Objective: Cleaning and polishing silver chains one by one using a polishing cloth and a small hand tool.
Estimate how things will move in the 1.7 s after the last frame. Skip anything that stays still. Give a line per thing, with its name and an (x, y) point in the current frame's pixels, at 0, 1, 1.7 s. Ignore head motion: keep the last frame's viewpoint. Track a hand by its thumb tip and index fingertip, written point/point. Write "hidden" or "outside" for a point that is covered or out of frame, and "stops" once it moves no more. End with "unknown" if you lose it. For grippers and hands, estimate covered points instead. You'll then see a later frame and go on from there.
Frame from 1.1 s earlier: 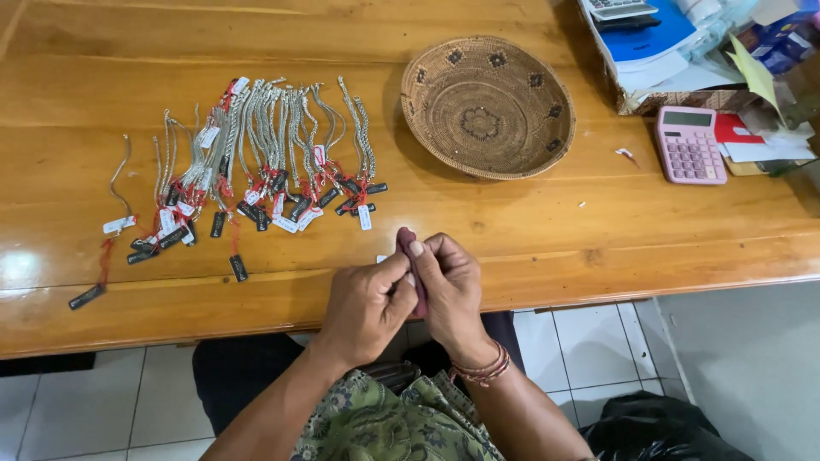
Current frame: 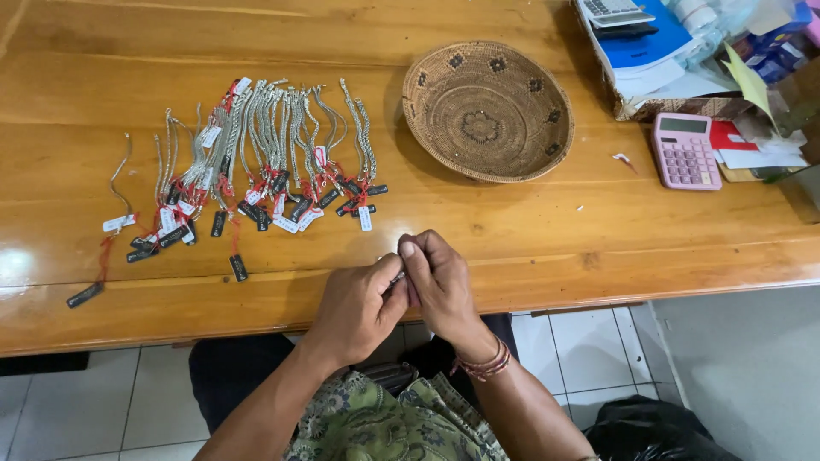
right hand: (406, 246)/(398, 265) (404, 270)/(405, 276) (416, 267)/(408, 261)

